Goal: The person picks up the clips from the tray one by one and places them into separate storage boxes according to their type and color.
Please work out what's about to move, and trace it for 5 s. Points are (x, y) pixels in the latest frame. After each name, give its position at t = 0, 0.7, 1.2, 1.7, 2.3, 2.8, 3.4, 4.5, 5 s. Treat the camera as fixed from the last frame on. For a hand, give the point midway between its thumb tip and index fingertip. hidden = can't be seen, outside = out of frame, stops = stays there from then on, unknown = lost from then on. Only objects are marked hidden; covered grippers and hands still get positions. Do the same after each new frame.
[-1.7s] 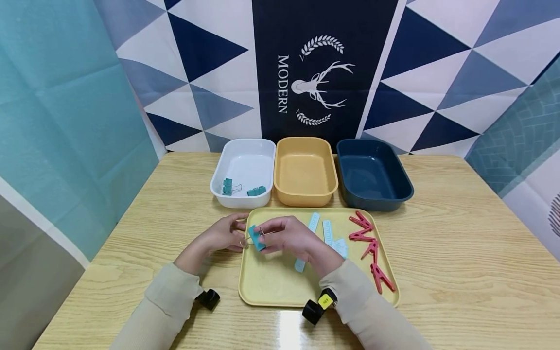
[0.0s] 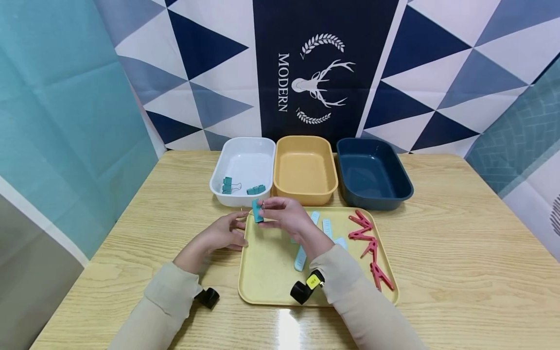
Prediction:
teal binder clip: (257, 211) (258, 203) (257, 199) (256, 192) (255, 185) (256, 182) (246, 185) stops
right hand: (267, 209) (266, 201) (266, 196) (266, 191) (264, 184) (264, 180) (267, 178) (277, 179) (281, 181)

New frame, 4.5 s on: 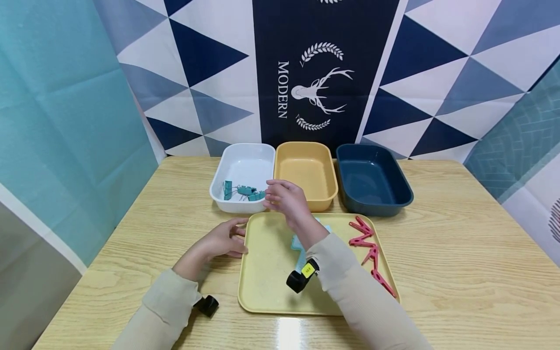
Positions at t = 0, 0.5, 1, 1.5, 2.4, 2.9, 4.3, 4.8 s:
right hand: (277, 184) (281, 186) (287, 191) (298, 196) (314, 202) (326, 205) (345, 226) (344, 247)

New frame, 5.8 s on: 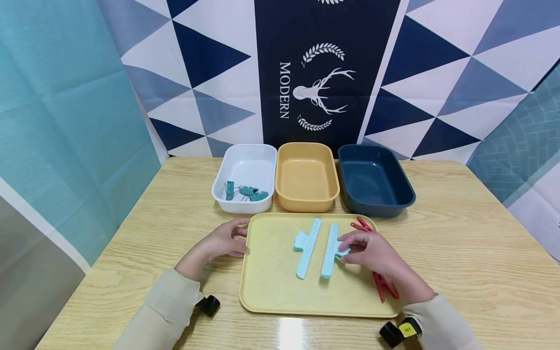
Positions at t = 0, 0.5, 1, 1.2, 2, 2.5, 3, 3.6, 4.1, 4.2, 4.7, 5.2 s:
long light blue bag clip: (333, 250) (333, 242) (333, 243) (332, 241) (327, 227) (325, 213) (321, 203) (316, 193) (314, 189) (313, 188) (310, 181) (307, 179)
right hand: (349, 254) (351, 248) (351, 246) (350, 244) (345, 230) (342, 215) (339, 207) (332, 196) (329, 192) (328, 190) (323, 185) (320, 183)

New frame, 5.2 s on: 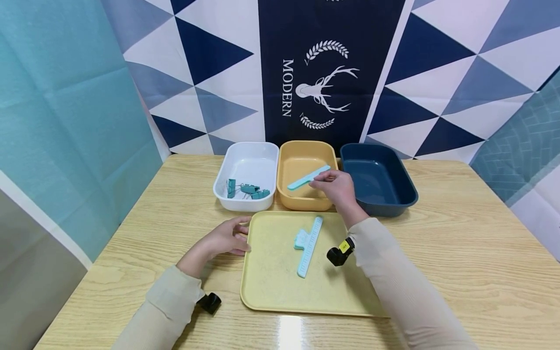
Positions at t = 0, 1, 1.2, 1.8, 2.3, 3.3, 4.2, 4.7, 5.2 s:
right hand: (322, 182) (324, 174) (327, 173) (328, 176) (327, 180) (331, 193) (323, 210) (314, 223) (309, 234)

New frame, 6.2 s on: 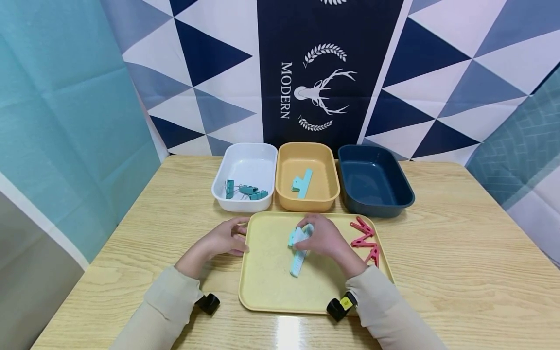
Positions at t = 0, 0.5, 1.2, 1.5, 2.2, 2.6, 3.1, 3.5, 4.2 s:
long light blue bag clip: (301, 247) (299, 239) (299, 227) (301, 222) (304, 205) (306, 194) (305, 188) stops
right hand: (305, 238) (307, 227) (309, 214) (311, 209) (316, 193) (319, 185) (320, 179) stops

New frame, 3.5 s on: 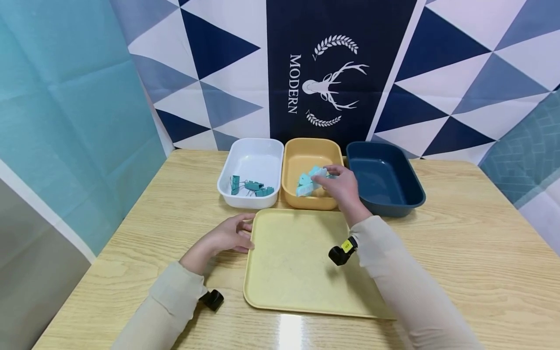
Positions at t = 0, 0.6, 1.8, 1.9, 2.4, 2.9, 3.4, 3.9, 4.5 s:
right hand: (327, 174) (329, 172) (337, 176) (337, 176) (342, 178) (349, 185) (356, 190) (366, 197) (375, 203)

